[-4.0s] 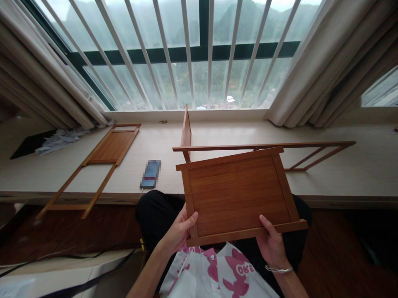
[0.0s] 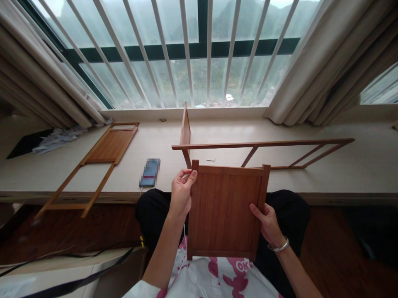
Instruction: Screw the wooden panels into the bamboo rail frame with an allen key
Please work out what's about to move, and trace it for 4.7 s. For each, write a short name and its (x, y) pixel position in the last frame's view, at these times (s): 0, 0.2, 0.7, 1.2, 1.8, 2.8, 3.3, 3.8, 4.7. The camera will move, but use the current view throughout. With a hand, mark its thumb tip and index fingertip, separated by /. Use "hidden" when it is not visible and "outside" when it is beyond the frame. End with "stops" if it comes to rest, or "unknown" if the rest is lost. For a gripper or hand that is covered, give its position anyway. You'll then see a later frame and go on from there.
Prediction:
wooden shelf panel: (226, 212) (227, 211) (225, 212) (227, 216) (242, 198) (252, 189) (253, 188) (244, 189) (236, 178)
left hand: (197, 173)/(192, 174) (197, 172)/(193, 173) (197, 173)/(194, 174) (195, 173)/(194, 172) (207, 198)/(205, 183) (209, 193)/(206, 180) (211, 204)/(204, 208) (204, 192)/(201, 190) (201, 183)/(198, 180)
right hand: (252, 207)/(250, 202) (252, 207)/(251, 201) (251, 207)/(249, 204) (253, 205)/(251, 204) (273, 197)/(272, 193) (283, 192)/(282, 187) (276, 201)/(281, 199) (257, 194)/(261, 192) (247, 182)/(247, 179)

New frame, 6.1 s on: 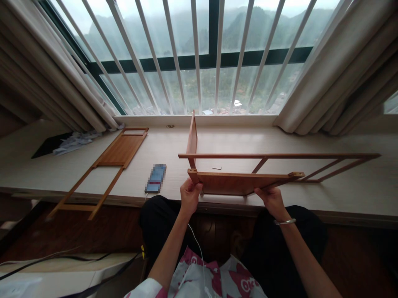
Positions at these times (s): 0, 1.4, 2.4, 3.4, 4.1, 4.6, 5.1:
wooden shelf panel: (236, 183) (234, 181) (239, 205) (236, 189) (231, 180) (232, 181) (229, 179)
left hand: (201, 184)/(200, 180) (202, 181)/(200, 175) (197, 209)/(198, 204) (208, 191)/(200, 183) (203, 180)/(199, 176) (206, 182)/(200, 177) (206, 185)/(202, 178)
right hand: (255, 190)/(256, 191) (289, 177)/(287, 172) (299, 226)/(297, 216) (293, 193)/(290, 185) (266, 180)/(268, 171) stops

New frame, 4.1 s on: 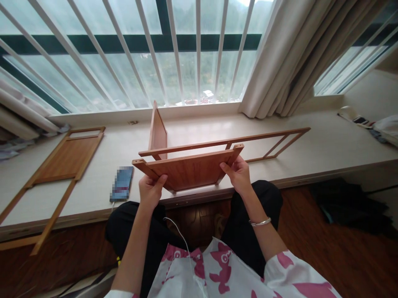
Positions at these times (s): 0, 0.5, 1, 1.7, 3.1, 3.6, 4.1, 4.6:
wooden shelf panel: (193, 171) (194, 171) (192, 170) (198, 182) hidden (203, 133) (210, 132) (210, 131)
left hand: (165, 176)/(161, 173) (169, 178)/(163, 173) (170, 180)/(166, 175) (163, 194)/(164, 198) (172, 151)/(167, 152) (174, 150)/(169, 152) (173, 147)/(168, 150) (171, 149)/(167, 151)
right hand: (222, 164)/(224, 155) (222, 165)/(224, 155) (222, 165)/(222, 155) (225, 181)/(224, 175) unknown

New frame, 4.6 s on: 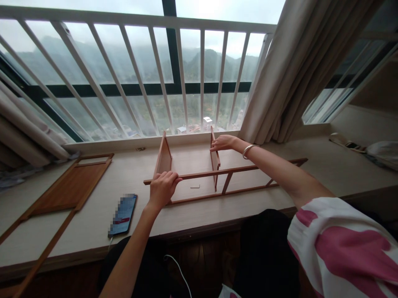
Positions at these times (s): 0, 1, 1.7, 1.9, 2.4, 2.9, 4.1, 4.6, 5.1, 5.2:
wooden shelf panel: (215, 160) (215, 161) (213, 164) (214, 166) (210, 164) (208, 169) (215, 168) stops
bamboo rail frame with attached end panel: (221, 172) (212, 173) (209, 174) (209, 176) stops
left hand: (181, 179)/(176, 181) (170, 181)/(166, 181) (195, 179)/(189, 176) (194, 181)/(186, 182) (198, 201)/(199, 199) (199, 182)/(205, 172) (209, 182)/(216, 180) unknown
right hand: (218, 146)/(213, 150) (218, 150)/(214, 154) (217, 151)/(213, 154) (220, 153)/(217, 156) (221, 154)/(219, 157) (220, 155)/(221, 157) (244, 233)/(240, 234) (234, 245)/(231, 246) (232, 252)/(227, 253) (231, 254)/(227, 255)

